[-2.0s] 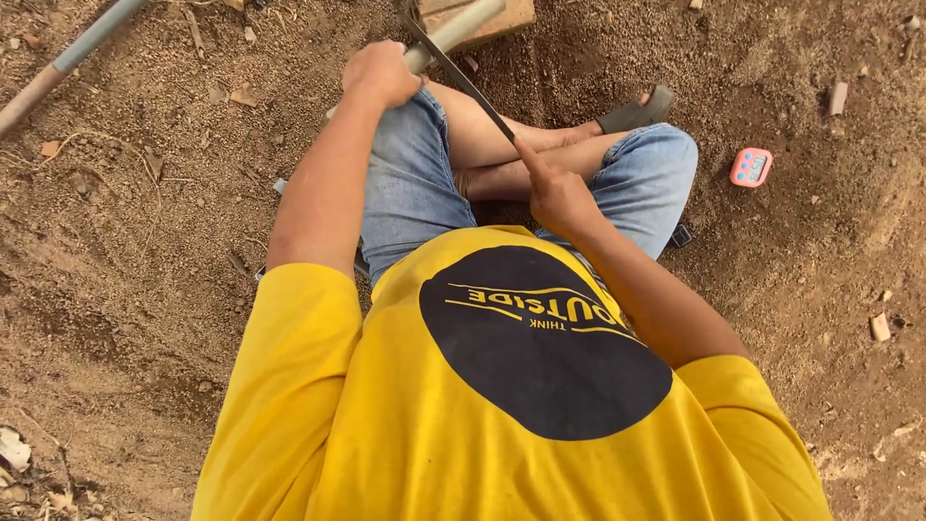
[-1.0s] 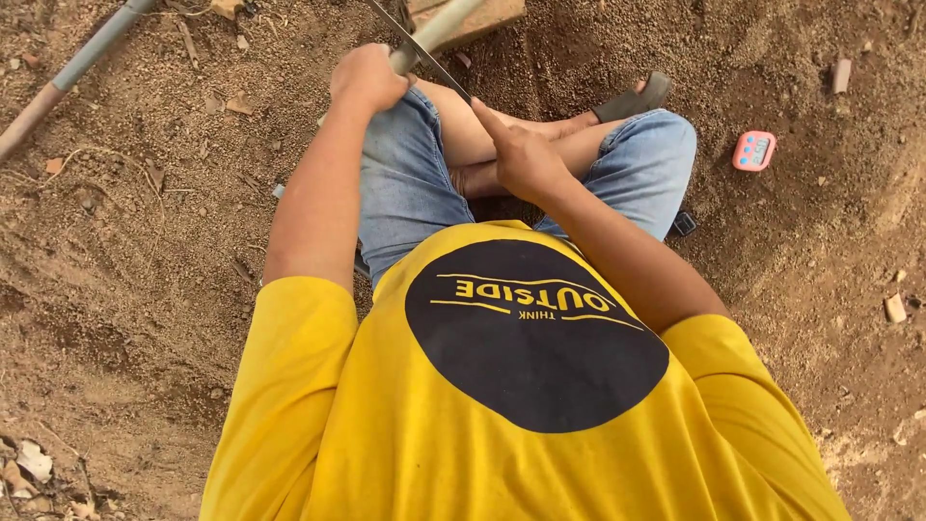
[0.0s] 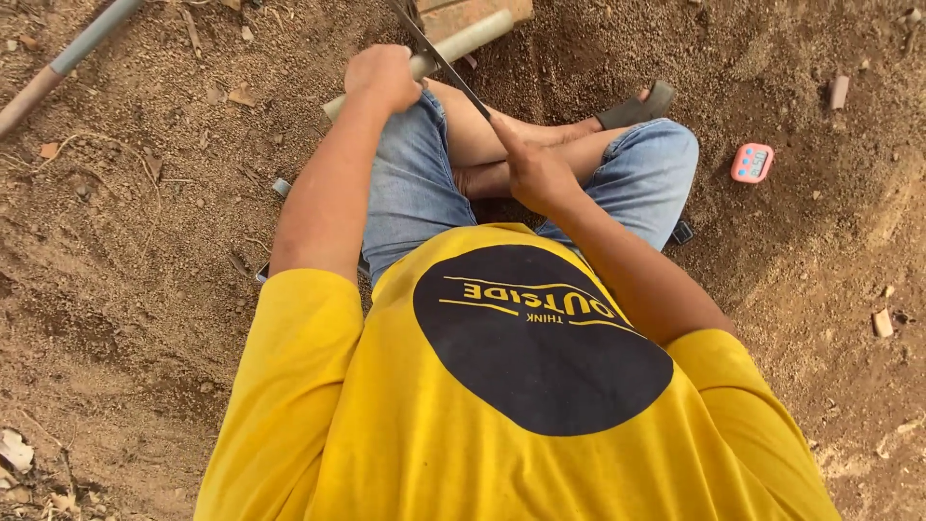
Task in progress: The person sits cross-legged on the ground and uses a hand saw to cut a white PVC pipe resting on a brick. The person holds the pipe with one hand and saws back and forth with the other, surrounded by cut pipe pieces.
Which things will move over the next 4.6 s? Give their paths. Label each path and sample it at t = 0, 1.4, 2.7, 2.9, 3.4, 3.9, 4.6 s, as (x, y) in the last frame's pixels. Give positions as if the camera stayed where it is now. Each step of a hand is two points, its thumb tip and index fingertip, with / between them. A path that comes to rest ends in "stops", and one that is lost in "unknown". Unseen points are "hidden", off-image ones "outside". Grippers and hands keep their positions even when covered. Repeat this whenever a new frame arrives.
white PVC pipe: (420, 65) (410, 66) (409, 67) (407, 63) (402, 57) (403, 66) (401, 55)
hand saw: (451, 72) (435, 70) (433, 61) (470, 107) (437, 68) (421, 53) (463, 91)
right hand: (515, 166)/(497, 118) (478, 163)/(470, 109) (474, 166)/(469, 107) (510, 193)/(506, 143) (486, 171)/(480, 115) (465, 157)/(457, 93) (507, 183)/(504, 128)

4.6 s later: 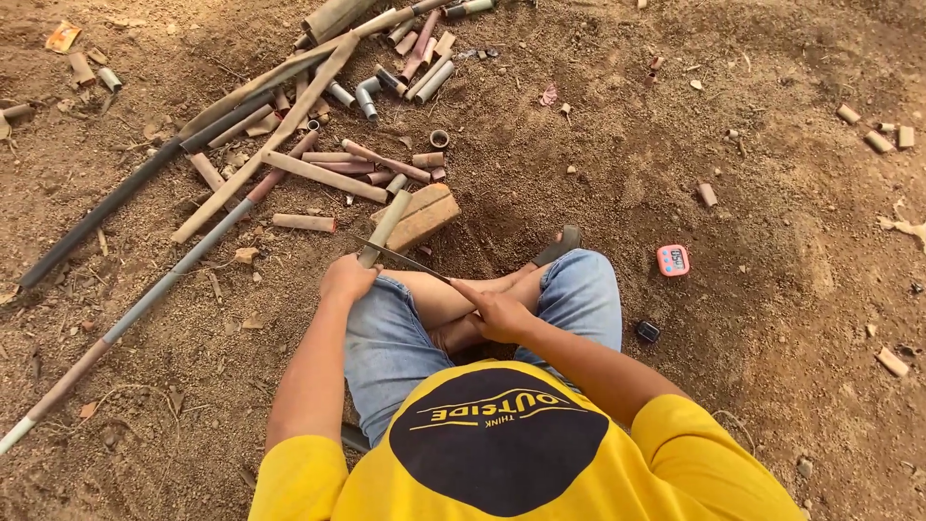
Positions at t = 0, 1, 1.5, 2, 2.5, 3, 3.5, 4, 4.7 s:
white PVC pipe: (368, 255) (370, 263) (378, 265) (398, 264) (403, 262) (421, 261) (385, 258) (382, 254) (409, 252)
hand saw: (415, 263) (491, 242) (456, 248) (413, 262) (406, 253) (402, 236) (393, 251) (404, 254) (401, 235)
left hand: (377, 271)/(363, 273) (368, 259)/(383, 277) (379, 269)/(383, 269) (403, 279)/(397, 269) (402, 278)/(396, 278) (414, 282)/(409, 280) (377, 276)/(373, 275) (381, 270)/(371, 268) (405, 273)/(402, 268)
right hand: (472, 318)/(454, 279) (512, 310)/(521, 275) (496, 309)/(493, 329) (474, 310)/(455, 274) (467, 310)/(443, 273) (456, 290)/(439, 252) (461, 312)/(445, 272) (471, 316)/(448, 276) (471, 295)/(448, 257)

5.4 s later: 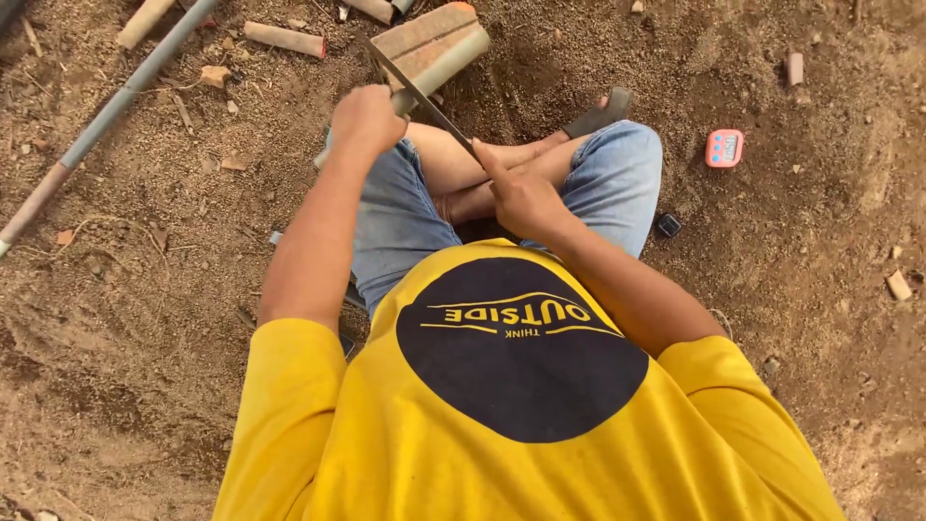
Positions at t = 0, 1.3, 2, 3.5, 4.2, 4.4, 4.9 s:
hand saw: (431, 107) (442, 137) (447, 139) (424, 125) (423, 107) (437, 114) (425, 93)
left hand: (393, 120)/(385, 116) (381, 125)/(375, 122) (378, 120)/(374, 119) (373, 128)/(372, 121) (395, 123)/(396, 114) (400, 112)/(401, 106) (402, 116)/(396, 117)
right hand: (499, 189)/(481, 144) (514, 207)/(493, 170) (513, 207)/(492, 167) (489, 186)/(467, 152) (486, 179)/(462, 137) (508, 191)/(485, 152) (491, 169)/(468, 127)

